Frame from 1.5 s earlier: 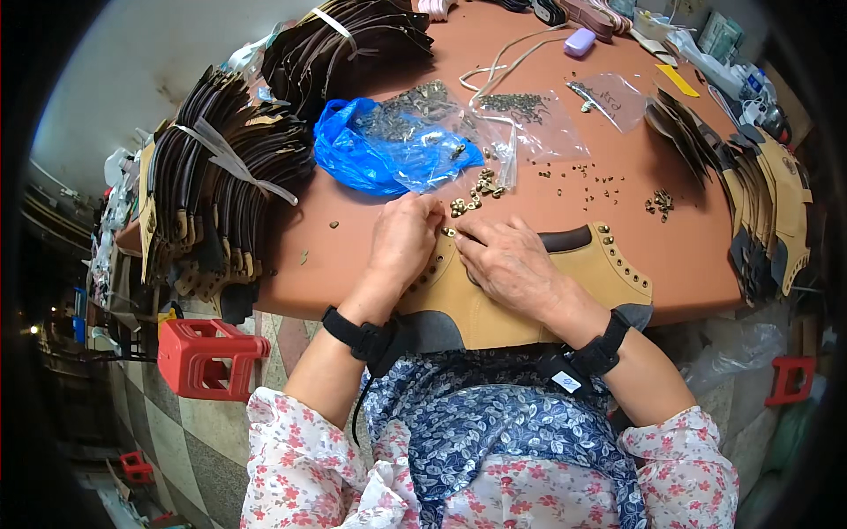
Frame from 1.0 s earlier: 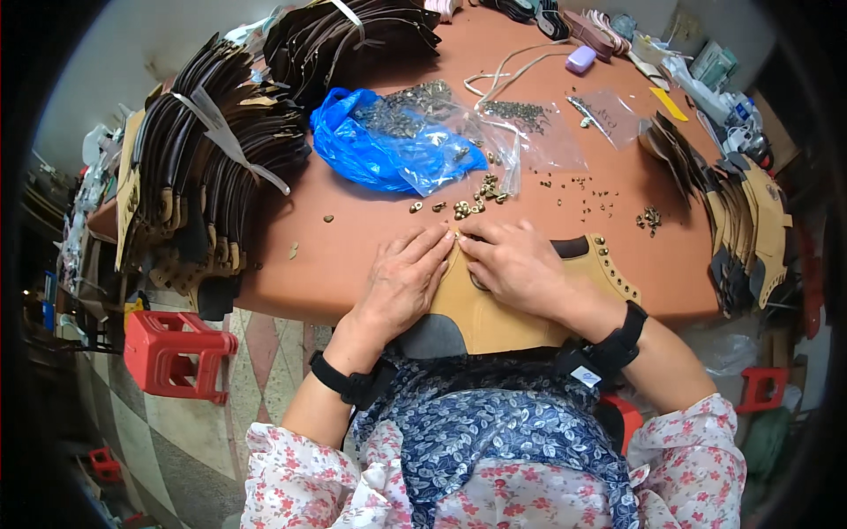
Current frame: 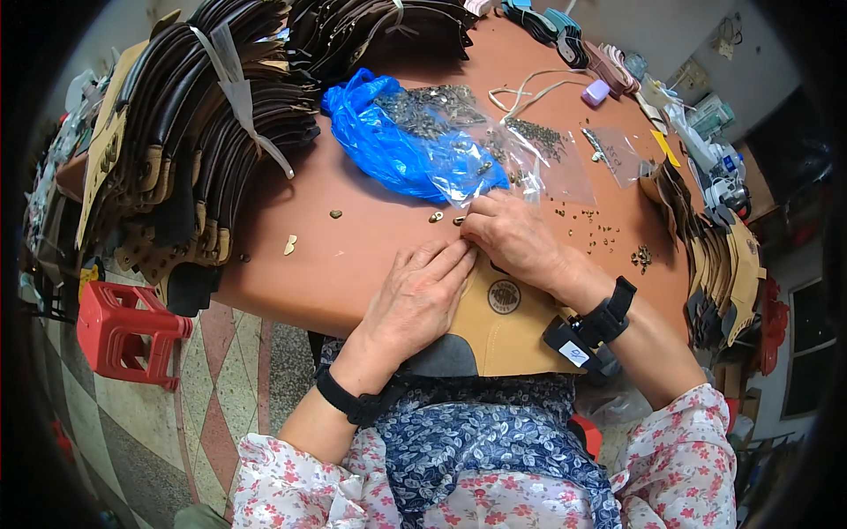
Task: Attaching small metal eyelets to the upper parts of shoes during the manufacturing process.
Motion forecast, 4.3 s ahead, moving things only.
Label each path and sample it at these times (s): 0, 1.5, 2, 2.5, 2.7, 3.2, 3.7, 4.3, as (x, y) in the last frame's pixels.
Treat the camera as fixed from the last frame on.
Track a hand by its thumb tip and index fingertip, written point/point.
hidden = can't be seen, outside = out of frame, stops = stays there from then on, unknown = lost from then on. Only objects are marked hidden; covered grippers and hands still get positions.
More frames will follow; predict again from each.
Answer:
tan leather shoe upper with dark collar: (519, 312) (518, 318) (515, 318) (516, 317) (518, 317) (523, 317) (534, 316) (536, 317)
left hand: (457, 285)/(472, 252) (457, 285)/(470, 253) (457, 283)/(469, 253) (457, 280)/(466, 253) (456, 279)/(466, 252) (457, 276)/(467, 249) (473, 281)/(480, 255) (476, 281)/(483, 255)
right hand: (470, 236)/(469, 229) (493, 261)/(499, 256) (480, 256)/(488, 249) (484, 255)/(490, 248) (519, 287)/(520, 280) (483, 281)/(484, 279) (499, 291)/(500, 287) (498, 256)/(504, 257)

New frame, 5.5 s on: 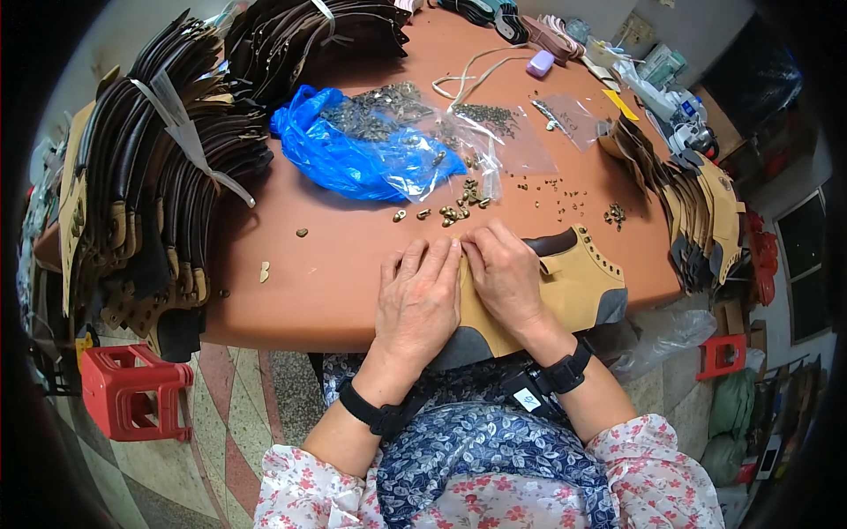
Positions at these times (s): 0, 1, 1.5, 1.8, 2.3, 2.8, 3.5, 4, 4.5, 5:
brass lace hook eyelet: (447, 222) (447, 222) (447, 222) (447, 222) (447, 222) (447, 222) (435, 220) (433, 226) (444, 254) (455, 254)
left hand: (453, 272)/(453, 245) (452, 272)/(454, 245) (452, 272)/(453, 245) (449, 275)/(452, 244) (449, 272)/(450, 243) (442, 269)/(441, 240) (424, 226)/(423, 216) (419, 227)/(419, 222) (428, 252)/(425, 248) (443, 257)/(441, 252)
right hand: (468, 244)/(471, 242) (467, 246)/(470, 244) (468, 249)/(466, 243) (461, 259)/(464, 249) (467, 265)/(467, 248) (485, 284)/(480, 255) (480, 290)/(472, 260) (481, 289)/(474, 257) stops

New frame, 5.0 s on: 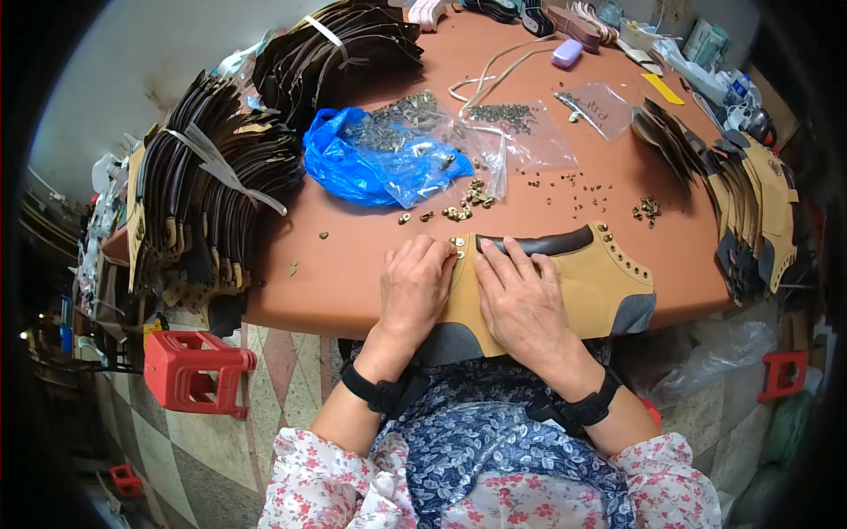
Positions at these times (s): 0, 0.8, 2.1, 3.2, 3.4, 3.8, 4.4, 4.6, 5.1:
right hand: (490, 290)/(484, 256) (484, 287)/(473, 253) (562, 183)/(562, 181) (474, 257)/(482, 254) (472, 253)/(479, 251) (471, 254)/(476, 252) stops

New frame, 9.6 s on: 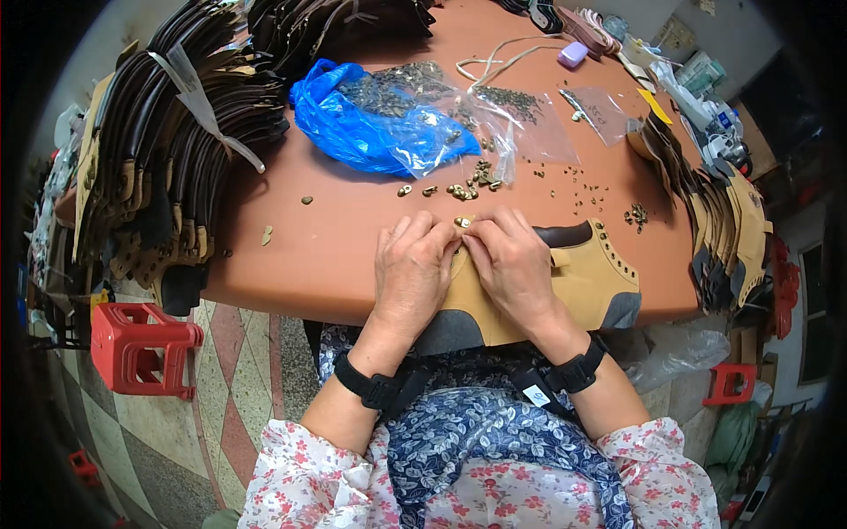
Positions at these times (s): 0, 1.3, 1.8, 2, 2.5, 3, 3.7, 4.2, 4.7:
left hand: (453, 241)/(454, 236) (453, 241)/(452, 237) (453, 242)/(451, 238) (453, 241)/(451, 238) (453, 242)/(453, 237) (450, 237)/(451, 232) (454, 254)/(452, 235) (465, 272)/(459, 239) (461, 265)/(457, 231)
right hand: (469, 239)/(473, 234) (470, 237)/(476, 235) (474, 241)/(473, 235) (474, 245)/(471, 236) (473, 252)/(470, 244) (477, 258)/(471, 228) (483, 265)/(477, 233) (492, 287)/(501, 251) (489, 285)/(497, 249)

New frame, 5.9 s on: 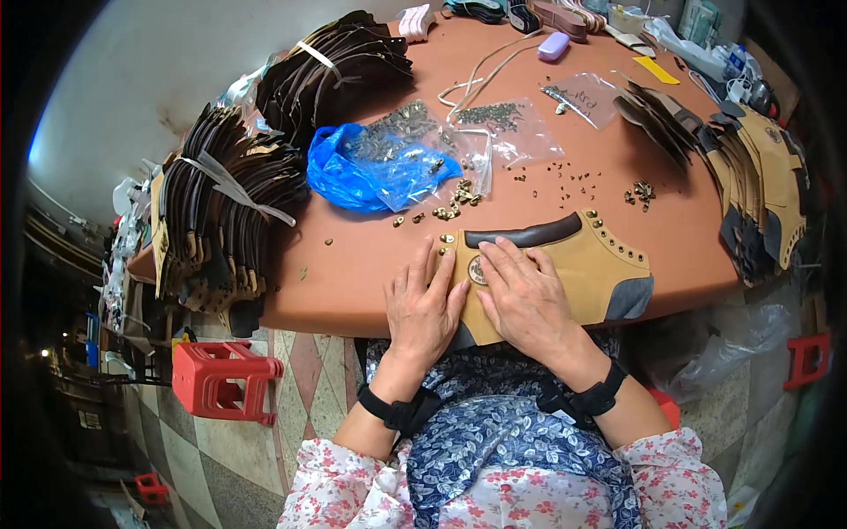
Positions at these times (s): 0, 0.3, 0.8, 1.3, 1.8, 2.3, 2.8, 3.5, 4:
brass lace hook eyelet: (446, 238) (446, 238) (446, 238) (446, 238) (446, 238) (459, 235) stops
right hand: (483, 293)/(487, 259) (483, 294)/(486, 261) (467, 277)/(462, 248) (472, 279)/(473, 266) (468, 245)/(468, 234) (464, 239)/(479, 229) (474, 243)/(487, 227) (471, 251)/(481, 224) (467, 245)/(473, 220)

